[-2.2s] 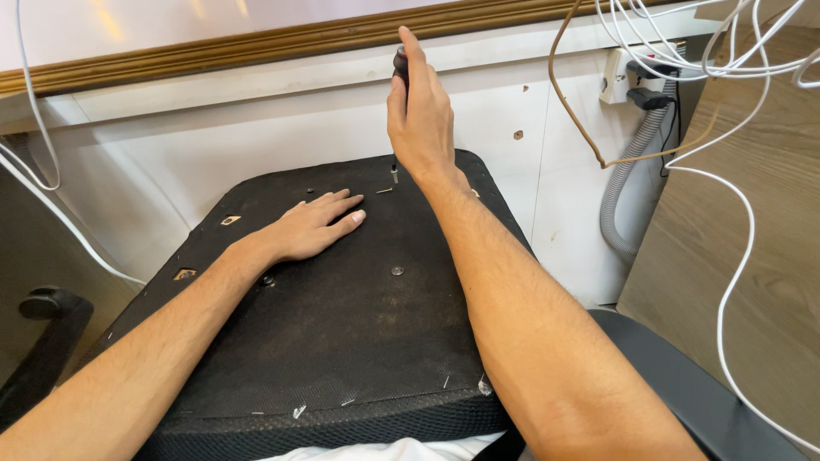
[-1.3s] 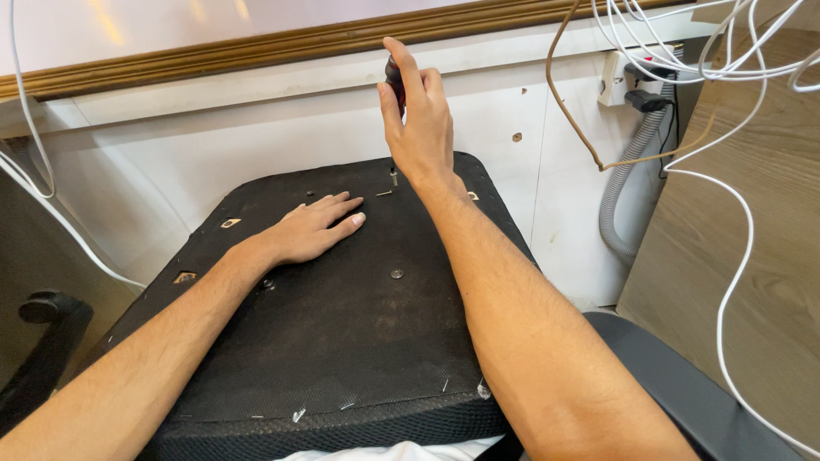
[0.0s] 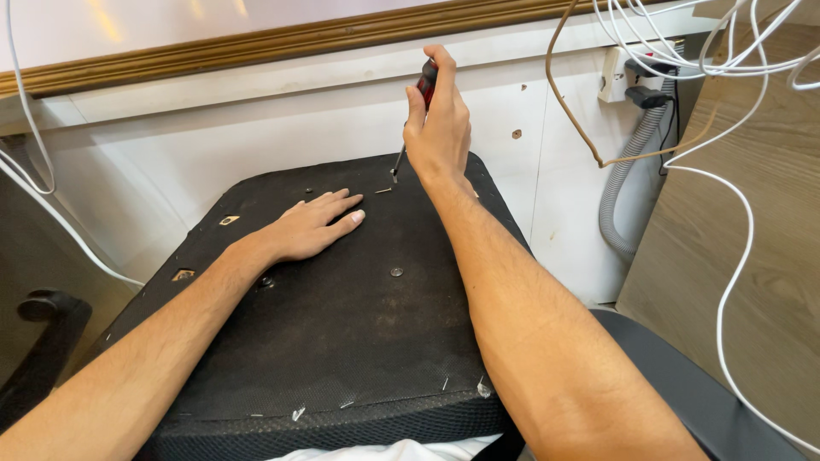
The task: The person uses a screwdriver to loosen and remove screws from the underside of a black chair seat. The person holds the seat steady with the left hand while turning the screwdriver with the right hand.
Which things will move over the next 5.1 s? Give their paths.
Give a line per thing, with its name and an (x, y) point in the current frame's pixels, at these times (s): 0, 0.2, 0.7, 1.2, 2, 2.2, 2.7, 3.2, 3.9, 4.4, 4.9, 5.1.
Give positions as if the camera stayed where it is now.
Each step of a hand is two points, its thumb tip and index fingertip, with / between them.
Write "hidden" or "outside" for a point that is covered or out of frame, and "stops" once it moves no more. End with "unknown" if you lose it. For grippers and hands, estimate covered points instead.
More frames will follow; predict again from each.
red and black screwdriver: (420, 102) (416, 102) (425, 99) (399, 96) (382, 90) (380, 87) (393, 89) (410, 92) (392, 84) (388, 102) (400, 89) (397, 92)
right hand: (411, 91)/(430, 49) (408, 92)/(423, 53) (417, 85)/(438, 47) (383, 89)/(399, 42) (369, 56)/(369, 23) (367, 62)/(367, 28) (391, 63)/(391, 23) (408, 58)/(412, 22) (383, 66)/(398, 14) (379, 88)/(394, 37) (387, 77)/(404, 28) (383, 82)/(398, 32)

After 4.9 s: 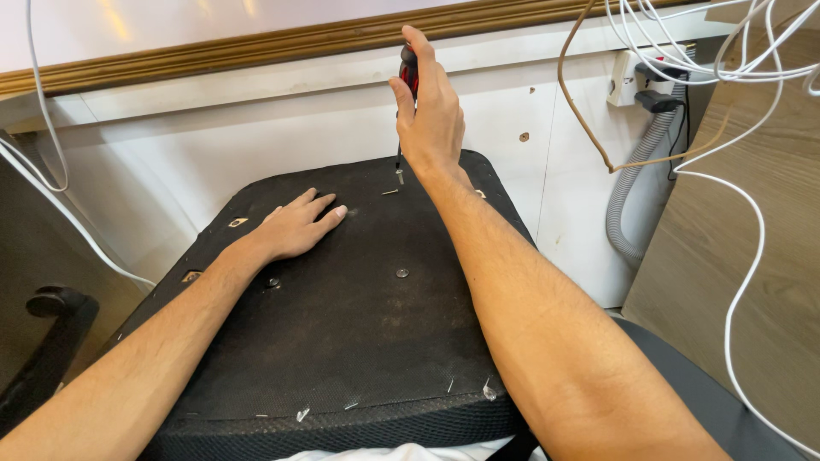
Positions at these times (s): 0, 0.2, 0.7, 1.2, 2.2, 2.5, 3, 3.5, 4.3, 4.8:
red and black screwdriver: (406, 92) (403, 95) (408, 97) (399, 93) (406, 96) (400, 94) (388, 92) (391, 93) (390, 87) (399, 82)
right hand: (393, 80)/(411, 32) (389, 85)/(404, 35) (394, 86)/(408, 37) (392, 80)/(397, 28) (394, 65)/(402, 26) (392, 66)/(391, 33) (374, 66)/(375, 29) (374, 65)/(376, 34) (373, 64)/(370, 26) (388, 61)/(389, 27)

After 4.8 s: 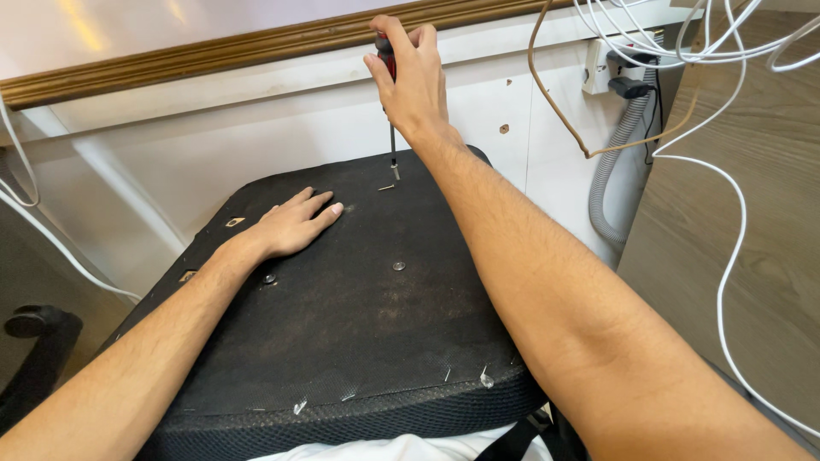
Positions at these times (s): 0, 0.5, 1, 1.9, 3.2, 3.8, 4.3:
red and black screwdriver: (388, 79) (388, 83) (386, 84) (432, 171) (431, 167) (429, 169) (437, 181)
small silver screw: (395, 173) (395, 172) (396, 174) hidden hidden hidden (357, 192)
right hand: (376, 59)/(376, 25) (377, 58)/(374, 24) (367, 60)/(364, 20) (391, 179)/(394, 162) (386, 174)/(411, 168) (389, 170)/(401, 165) (365, 186)/(383, 178)

